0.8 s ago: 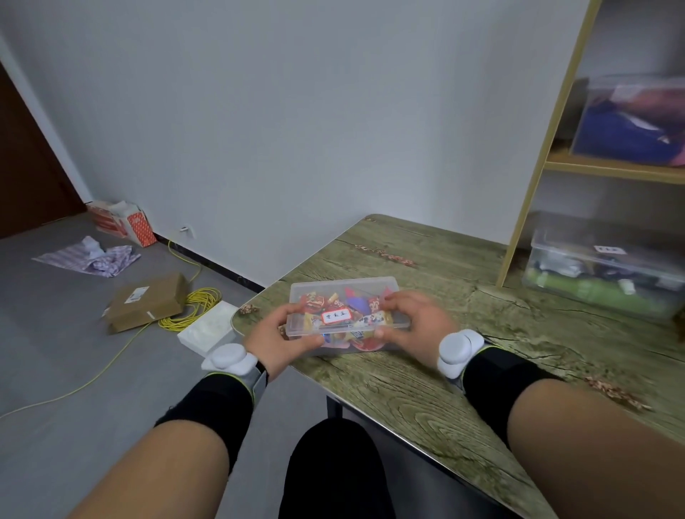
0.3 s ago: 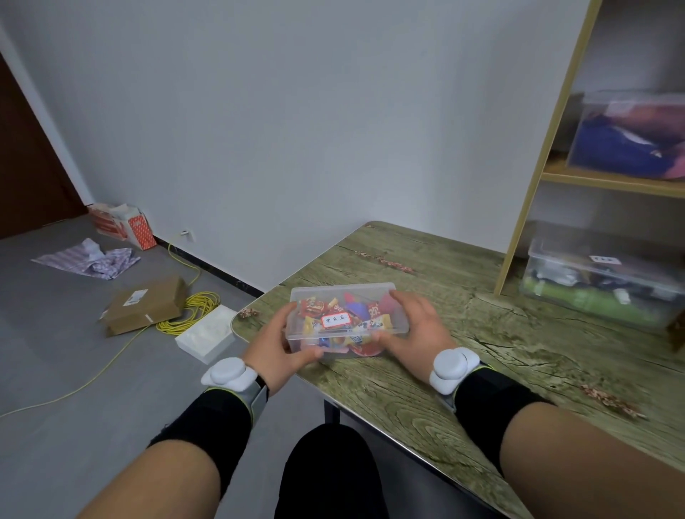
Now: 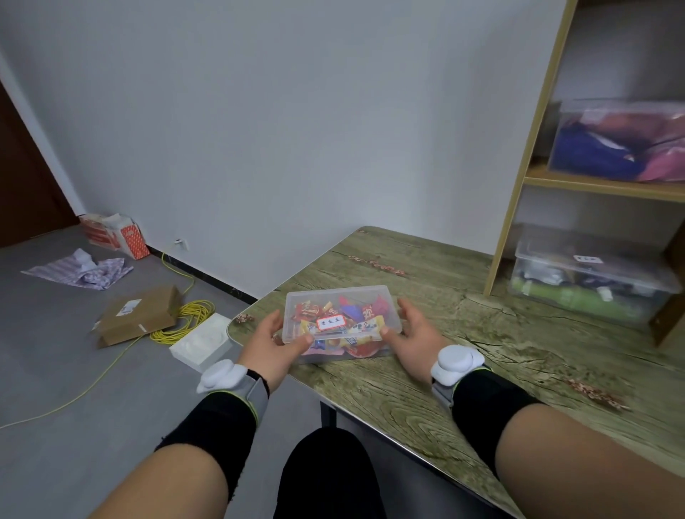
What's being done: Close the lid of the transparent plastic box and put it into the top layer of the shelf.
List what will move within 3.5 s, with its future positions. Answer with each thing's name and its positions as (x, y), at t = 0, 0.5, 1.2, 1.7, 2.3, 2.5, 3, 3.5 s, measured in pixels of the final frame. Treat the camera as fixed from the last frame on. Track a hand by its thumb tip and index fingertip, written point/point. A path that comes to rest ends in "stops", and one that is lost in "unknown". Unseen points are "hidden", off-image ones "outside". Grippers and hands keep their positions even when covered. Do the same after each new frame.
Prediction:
small transparent plastic box of colorful snacks: (341, 322) (357, 279) (374, 22) outside outside outside outside outside
left hand: (311, 335)/(278, 307) (329, 291)/(304, 268) (335, 32)/(306, 26) outside outside outside outside outside
right hand: (381, 328)/(397, 298) (396, 280)/(404, 252) (427, 9)/outside outside outside outside outside outside

